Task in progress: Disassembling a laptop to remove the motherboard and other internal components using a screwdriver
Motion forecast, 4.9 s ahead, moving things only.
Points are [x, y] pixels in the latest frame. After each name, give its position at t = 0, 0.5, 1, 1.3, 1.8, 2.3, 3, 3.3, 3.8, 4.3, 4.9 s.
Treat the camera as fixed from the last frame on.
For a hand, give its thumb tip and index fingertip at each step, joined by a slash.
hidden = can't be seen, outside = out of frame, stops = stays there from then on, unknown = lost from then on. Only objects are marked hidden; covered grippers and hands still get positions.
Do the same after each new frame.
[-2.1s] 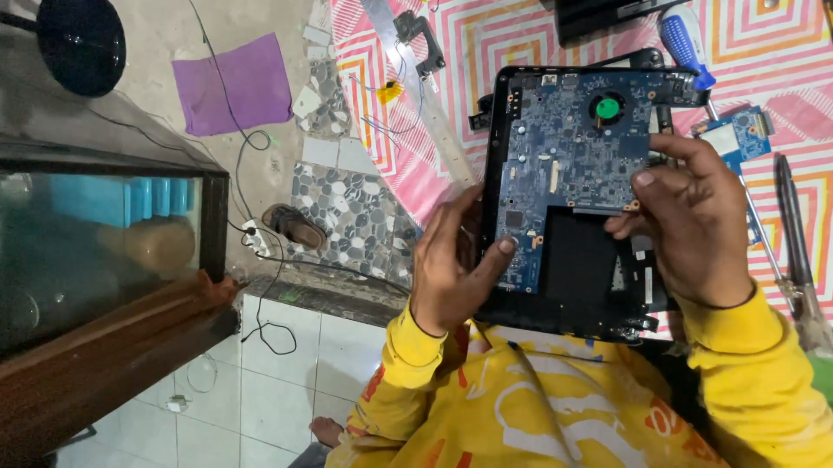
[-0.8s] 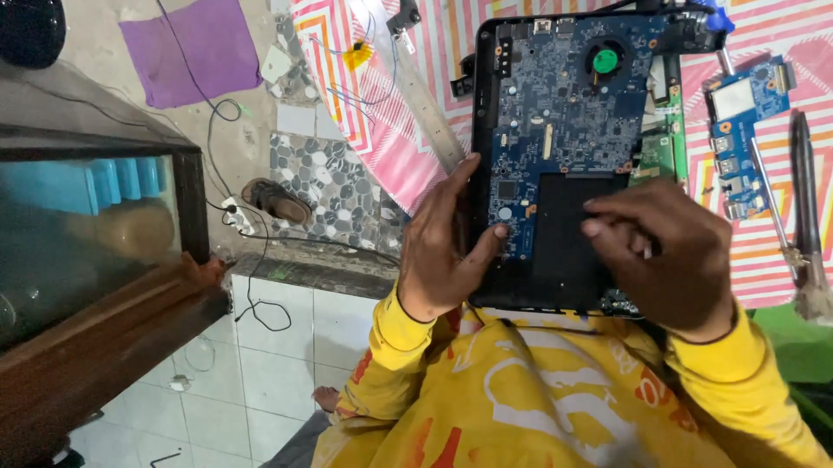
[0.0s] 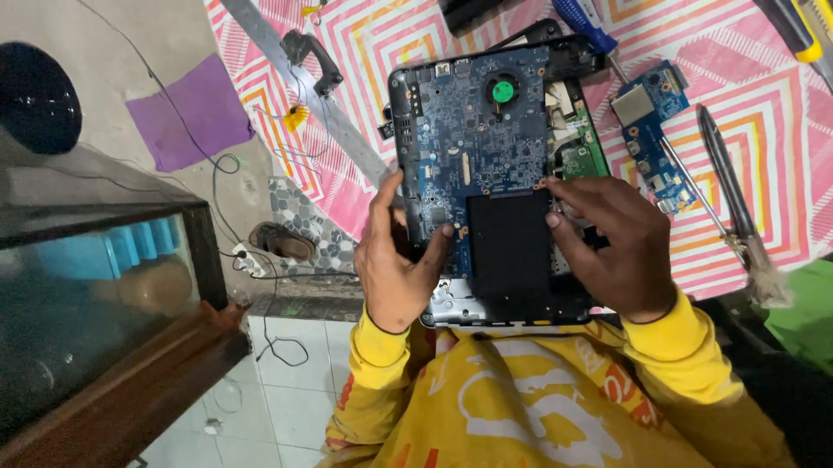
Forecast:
left hand: [446, 226]/[400, 172] [446, 227]/[393, 170] [449, 224]/[394, 167] [455, 215]/[399, 166] [532, 194]/[541, 125] [529, 193]/[537, 129] [526, 198]/[531, 128] [518, 194]/[516, 125] [516, 193]/[512, 130] stops
right hand: [554, 210]/[548, 179] [511, 246]/[504, 230] [491, 231]/[482, 224] [563, 231]/[551, 226] [592, 229]/[599, 222] [565, 251]/[572, 249] [587, 222]/[590, 217] [553, 181]/[553, 176] [550, 180]/[554, 173] [547, 185]/[551, 181] [535, 180]/[547, 179]

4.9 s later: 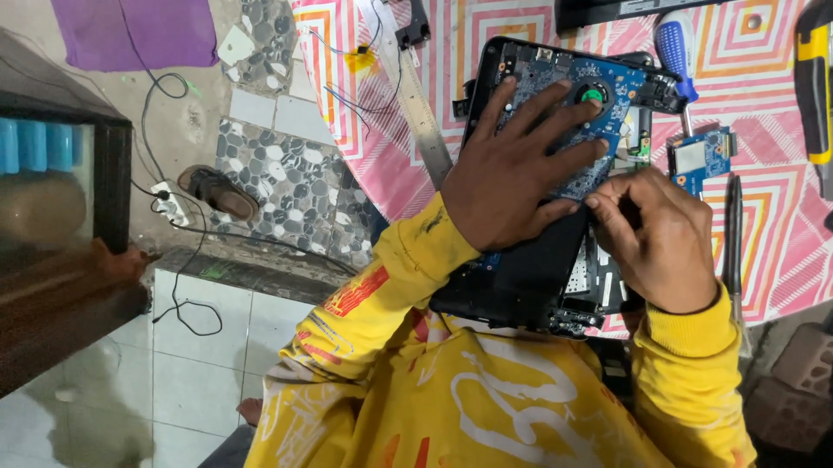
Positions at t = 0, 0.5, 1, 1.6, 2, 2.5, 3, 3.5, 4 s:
black laptop base with blue motherboard: [540, 186] [536, 190] [532, 185] [532, 186] [539, 190] [539, 190] [538, 190] [563, 195] [541, 196]
small blue port circuit board: [695, 169] [695, 169] [695, 169] [695, 169] [695, 169] [695, 169] [696, 189] [669, 233] [616, 249]
left hand: [569, 208]/[597, 142] [566, 208]/[590, 147] [561, 206]/[587, 141] [561, 206]/[588, 142] [570, 204]/[596, 145] [573, 204]/[597, 140] [571, 202]/[594, 142] [585, 211]/[598, 154] [517, 275]/[515, 236]
right hand: [593, 200]/[607, 203] [593, 201]/[605, 203] [597, 215]/[596, 199] [598, 216]/[598, 206] [721, 140]/[728, 108] [756, 160]/[741, 105] [729, 170]/[735, 138] [742, 212]/[749, 187] [685, 247]/[698, 228]

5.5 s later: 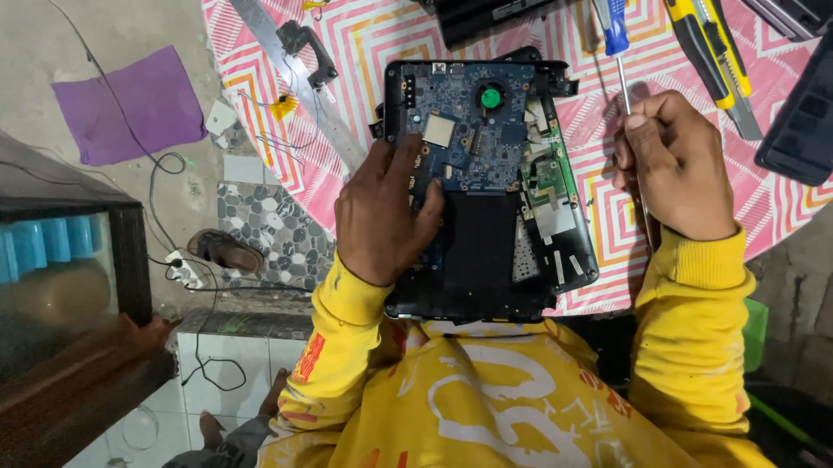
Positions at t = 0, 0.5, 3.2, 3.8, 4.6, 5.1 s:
long screwdriver with blue and white handle: [623, 85] [649, 66] [682, 248] [704, 199] [684, 151] [688, 156]
paintbrush with black handle: hidden [626, 171] [338, 118] [341, 138] stops
left hand: [432, 184]/[416, 136] [439, 184]/[415, 135] [347, 127]/[324, 111] [515, 201]/[530, 176] [527, 184]/[535, 170] [528, 185]/[535, 171]
right hand: [632, 118]/[628, 130] [662, 98]/[645, 110] [773, 271]/[736, 251] [788, 227]/[757, 183] [746, 151]/[706, 133] [748, 166]/[711, 128]

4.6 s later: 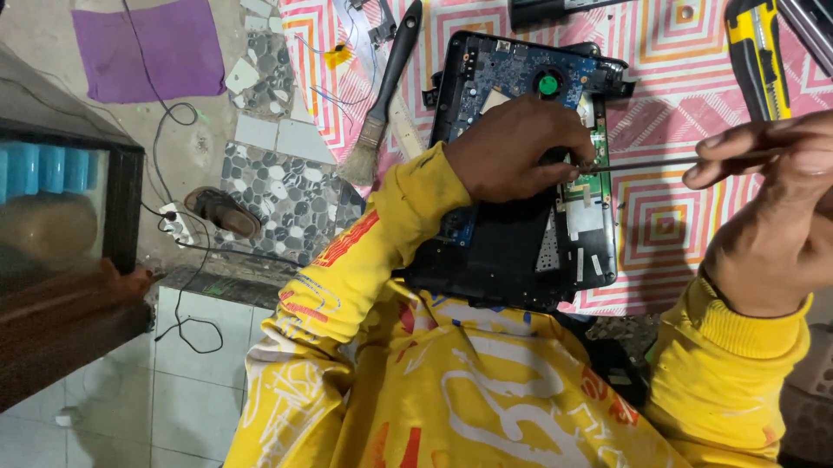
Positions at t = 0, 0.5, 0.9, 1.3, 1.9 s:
long screwdriver with blue and white handle: [742, 157] [744, 162] [757, 161] [807, 158] outside
left hand: [567, 174]/[579, 161] [567, 176]/[578, 163] [588, 180]/[628, 143] [630, 179]/[651, 155] [636, 176]/[665, 154]
right hand: [824, 151]/[772, 138] [823, 166]/[778, 134] [741, 140]/[734, 146] [709, 157]/[724, 140] [681, 148]/[708, 134]

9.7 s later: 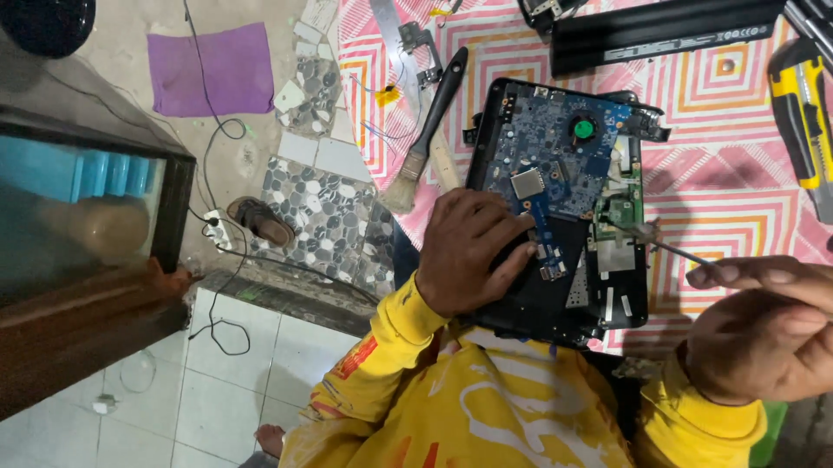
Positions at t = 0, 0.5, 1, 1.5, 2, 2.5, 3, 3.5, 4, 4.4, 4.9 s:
small blue port circuit board: [536, 212] [540, 208] [540, 208] [540, 208] [540, 208] [540, 208] [540, 208] [540, 208] [540, 208] [557, 223] [503, 181]
long screwdriver with blue and white handle: [742, 277] [809, 305] [789, 298] [741, 303] [696, 313] [682, 301] [764, 283] [723, 189] [697, 192] [687, 182] [687, 182]
left hand: [532, 244]/[532, 221] [572, 289]/[581, 252] [557, 293]/[569, 280] [430, 225]/[429, 221] [469, 233]/[470, 226] [480, 229]/[478, 221] [495, 233]/[496, 224] [561, 259]/[592, 240] [553, 224]/[603, 201] [552, 221]/[554, 171] [484, 168]/[487, 145]
right hand: [819, 319]/[782, 277] [778, 313]/[752, 284] [694, 303]/[673, 291] [791, 345]/[746, 313] [657, 318]/[687, 305] [615, 296]/[619, 301] [735, 299]/[714, 325] [680, 267]/[688, 303] [663, 272]/[672, 299] [663, 268]/[679, 279] [701, 263]/[713, 269]

